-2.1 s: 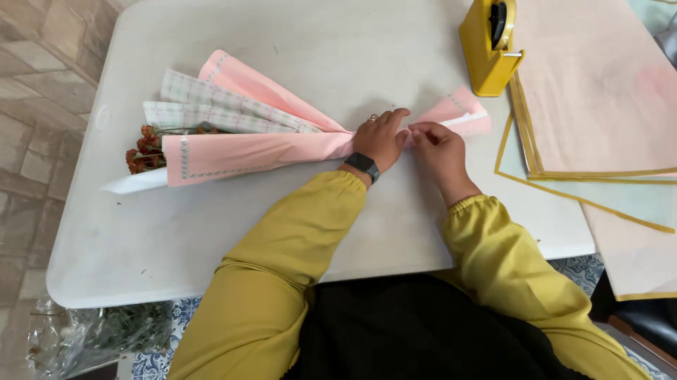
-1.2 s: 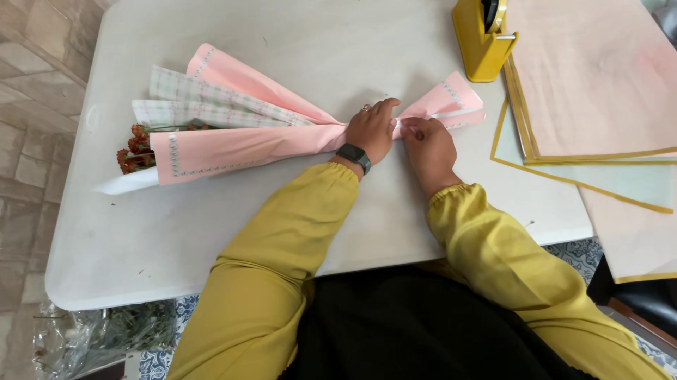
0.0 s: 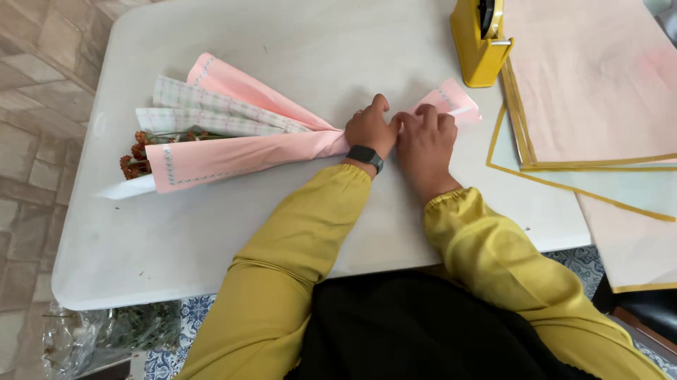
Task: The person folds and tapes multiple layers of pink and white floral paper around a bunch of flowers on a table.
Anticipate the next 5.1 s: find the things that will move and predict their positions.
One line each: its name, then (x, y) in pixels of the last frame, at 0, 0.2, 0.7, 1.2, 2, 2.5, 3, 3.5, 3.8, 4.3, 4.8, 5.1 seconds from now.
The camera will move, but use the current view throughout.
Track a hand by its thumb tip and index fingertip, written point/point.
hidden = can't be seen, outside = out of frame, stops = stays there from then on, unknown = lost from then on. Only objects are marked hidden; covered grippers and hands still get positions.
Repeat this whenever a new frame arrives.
flower bouquet wrapped in pink and white paper: (280, 136) (279, 136) (279, 137) (278, 136) (278, 133) (279, 134) (279, 133) (277, 128) (283, 122) (282, 101) (279, 88) (281, 90)
left hand: (397, 117)/(386, 113) (391, 117)/(383, 111) (387, 107)/(383, 113) (381, 101)/(356, 81) (388, 103)/(387, 115) (391, 122)/(388, 123) (398, 128)/(394, 123) (395, 120)/(386, 104) (385, 134)/(368, 105) (362, 106)/(330, 109) (376, 113)/(334, 97) (388, 123)/(345, 104)
right hand: (405, 133)/(404, 119) (400, 134)/(396, 115) (402, 136)/(400, 118) (380, 142)/(373, 119) (401, 139)/(394, 98) (410, 138)/(417, 117) (411, 133)/(419, 116) (399, 139)/(405, 118) (401, 138)/(407, 119) (398, 139)/(410, 126) (410, 145)/(412, 130) (408, 149)/(409, 128)

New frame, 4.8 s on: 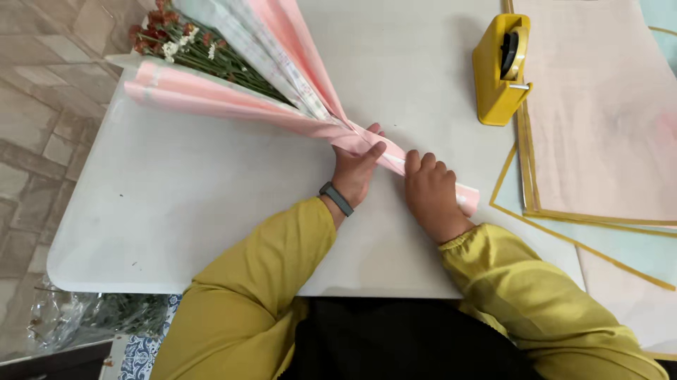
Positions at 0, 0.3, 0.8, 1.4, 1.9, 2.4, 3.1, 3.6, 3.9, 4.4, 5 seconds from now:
flower bouquet wrapped in pink and white paper: (296, 106) (298, 108) (286, 103) (316, 85) (359, 92) (374, 96) (377, 98) (375, 98) (373, 96) (374, 94) (379, 95)
left hand: (385, 144)/(347, 121) (396, 155)/(357, 129) (381, 146)/(342, 122) (384, 159)/(352, 122) (384, 186)/(372, 137) (387, 179)/(377, 150) (382, 187)/(372, 149) (378, 189)/(368, 149) (381, 186)/(369, 146) (384, 183)/(369, 142) (392, 179)/(375, 142)
right hand: (414, 176)/(419, 161) (413, 179)/(416, 160) (423, 182)/(428, 172) (388, 186)/(383, 195) (371, 210)/(368, 215) (363, 202)/(365, 208) (380, 300)/(383, 293) (363, 244)/(343, 218) (358, 279)/(337, 251) (376, 230)/(396, 186) (375, 204)/(369, 209)

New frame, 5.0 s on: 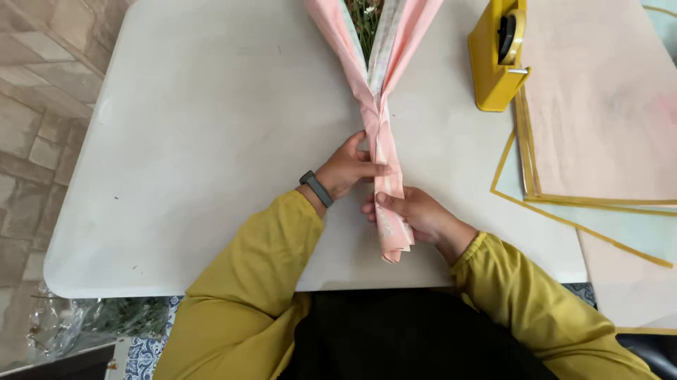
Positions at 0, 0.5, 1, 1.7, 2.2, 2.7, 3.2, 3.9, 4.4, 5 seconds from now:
left hand: (392, 169)/(372, 133) (392, 176)/(382, 154) (397, 192)/(390, 167) (396, 189)/(386, 164) (412, 187)/(397, 163) (409, 183)/(394, 160) (404, 176)/(389, 160) (397, 168)/(392, 162) (399, 169)/(407, 164) (400, 168)/(405, 165)
right hand: (376, 195)/(369, 201) (372, 218)/(367, 218) (369, 237)/(371, 232) (395, 248)/(422, 209) (383, 209)/(422, 190) (378, 219)/(408, 199) (391, 218)/(406, 207) (401, 217)/(417, 209) (408, 208)/(419, 200) (403, 224)/(404, 238)

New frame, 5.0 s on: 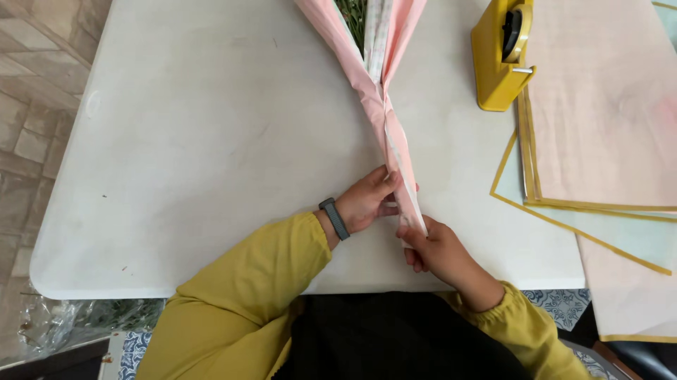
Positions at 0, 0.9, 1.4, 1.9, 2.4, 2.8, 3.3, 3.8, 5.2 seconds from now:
left hand: (399, 170)/(404, 165) (403, 204)/(403, 179) (394, 191)/(370, 173) (400, 202)/(383, 185) (408, 203)/(393, 193) (402, 199)/(387, 188) (401, 207)/(387, 195) (402, 210)/(388, 192) (397, 231)/(381, 200)
right hand: (401, 227)/(402, 241) (402, 211)/(404, 215) (395, 211)/(394, 215) (390, 214)/(387, 220) (399, 214)/(392, 214) (401, 204)/(392, 208) (394, 203)/(387, 207) (391, 201)/(389, 201) (410, 242)/(405, 214)

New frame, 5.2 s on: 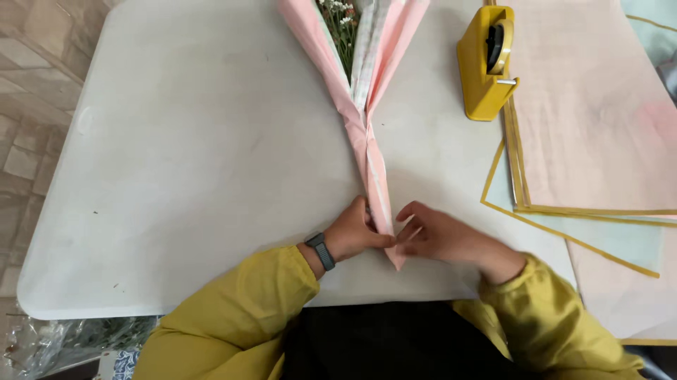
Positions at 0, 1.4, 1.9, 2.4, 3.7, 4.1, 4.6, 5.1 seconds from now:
flower bouquet wrapped in pink and white paper: (358, 95) (355, 93) (353, 89) stops
left hand: (392, 241)/(375, 210) (389, 232)/(374, 198) (386, 227)/(367, 189) (388, 222)/(361, 183) (386, 213)/(369, 182) stops
right hand: (405, 252)/(399, 224) (505, 97)/(496, 106) (466, 127)/(463, 134) (397, 215)/(391, 220) (401, 215)/(400, 226) (394, 215)/(384, 220) (380, 215)/(383, 218) (394, 206)/(376, 215)

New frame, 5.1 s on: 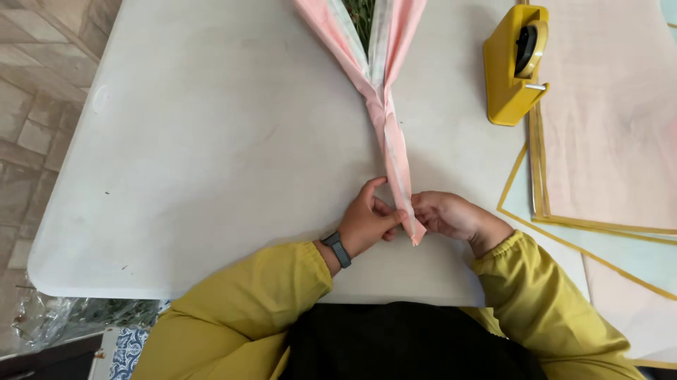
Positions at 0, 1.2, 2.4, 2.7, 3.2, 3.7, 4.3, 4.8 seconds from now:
flower bouquet wrapped in pink and white paper: (376, 78) (388, 83) (393, 89) (376, 95) (342, 115) (328, 94) (289, 83) (291, 68)
left hand: (405, 213)/(385, 179) (421, 239)/(422, 228) (382, 193)/(382, 184) (338, 157)/(339, 134) (251, 136)/(207, 99) (225, 115)/(247, 121) (195, 117)/(209, 109) (206, 106)/(215, 104)
right hand: (410, 205)/(390, 213) (439, 233)/(438, 240) (460, 228)/(458, 223) (465, 230)/(465, 238) (510, 183)/(500, 174) (409, 147)/(413, 122) (377, 95)/(372, 75) (371, 90)/(366, 66)

